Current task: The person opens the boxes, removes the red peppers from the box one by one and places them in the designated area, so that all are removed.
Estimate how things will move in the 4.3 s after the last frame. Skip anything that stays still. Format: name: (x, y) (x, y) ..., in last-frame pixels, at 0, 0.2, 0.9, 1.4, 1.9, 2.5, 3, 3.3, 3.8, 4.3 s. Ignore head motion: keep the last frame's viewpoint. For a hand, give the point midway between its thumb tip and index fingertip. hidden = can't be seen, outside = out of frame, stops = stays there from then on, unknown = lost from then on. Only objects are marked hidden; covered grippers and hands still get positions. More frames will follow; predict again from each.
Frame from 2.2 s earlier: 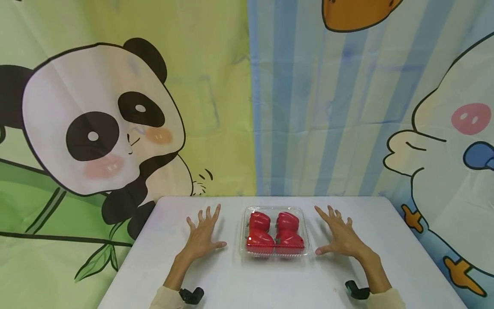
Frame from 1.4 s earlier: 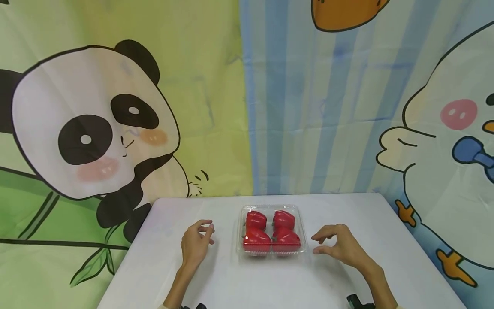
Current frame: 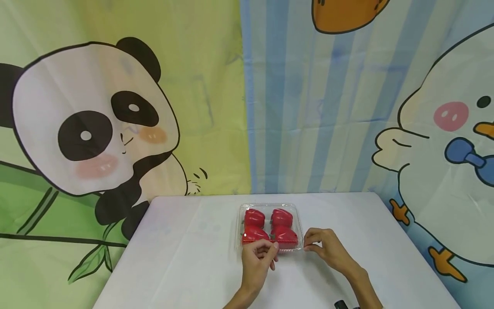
left hand: (276, 248) (287, 255) (304, 259) (305, 255) stops

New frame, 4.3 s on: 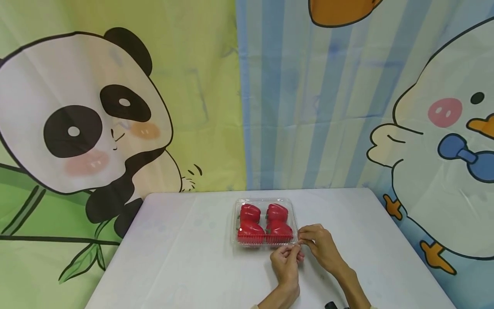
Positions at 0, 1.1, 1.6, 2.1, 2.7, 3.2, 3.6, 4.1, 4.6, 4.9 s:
left hand: (300, 248) (303, 250) (303, 253) (304, 261) (303, 272) (306, 281) (311, 307) (235, 236) (223, 223) (227, 225)
right hand: (297, 242) (301, 205) (303, 185) (297, 188) (291, 197) (288, 205) stops

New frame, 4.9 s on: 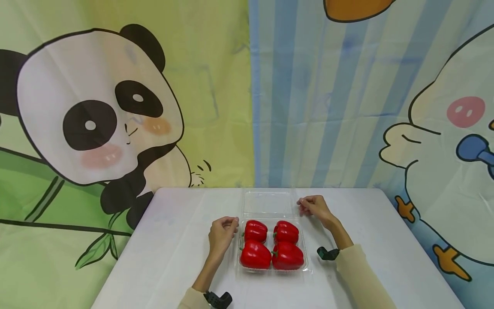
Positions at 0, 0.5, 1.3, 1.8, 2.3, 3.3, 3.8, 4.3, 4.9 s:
right hand: (298, 203) (306, 201) (305, 208) (299, 221) (296, 232) (291, 249) (289, 253) (287, 255) (285, 256)

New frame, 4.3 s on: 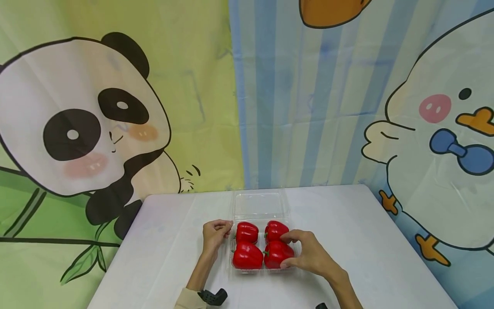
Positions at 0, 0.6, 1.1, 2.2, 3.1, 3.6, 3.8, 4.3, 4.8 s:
red bell pepper: (279, 255) (279, 255) (279, 254) (280, 253) (280, 252) (279, 248) (280, 247) (283, 241) (285, 239)
right hand: (278, 254) (276, 255) (275, 255) (275, 252) (274, 251) (275, 247) (275, 246) (278, 241) (280, 237)

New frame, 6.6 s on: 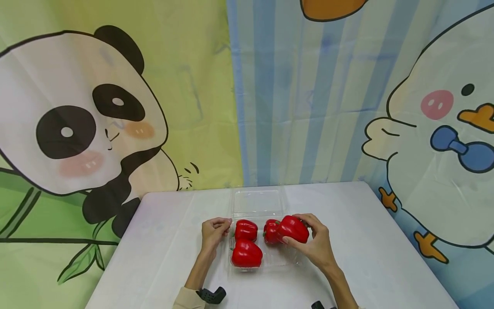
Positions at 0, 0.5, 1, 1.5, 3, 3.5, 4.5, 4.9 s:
red bell pepper: (293, 230) (294, 229) (295, 226) (296, 223) (300, 215) (303, 212) stops
right hand: (287, 228) (288, 227) (290, 224) (292, 221) (297, 211) (301, 208) (306, 208) (306, 208)

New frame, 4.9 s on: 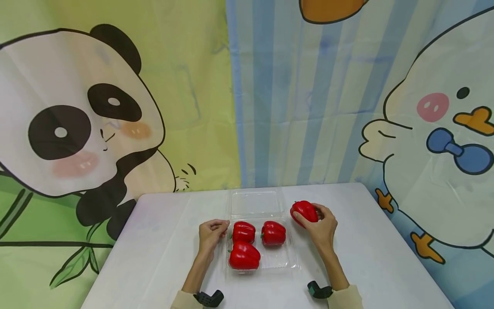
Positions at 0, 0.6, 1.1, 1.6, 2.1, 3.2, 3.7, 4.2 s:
red bell pepper: (305, 214) (303, 211) (303, 209) (303, 205) (304, 203) (301, 201) stops
right hand: (304, 209) (302, 205) (303, 204) (303, 201) (304, 198) (301, 197) stops

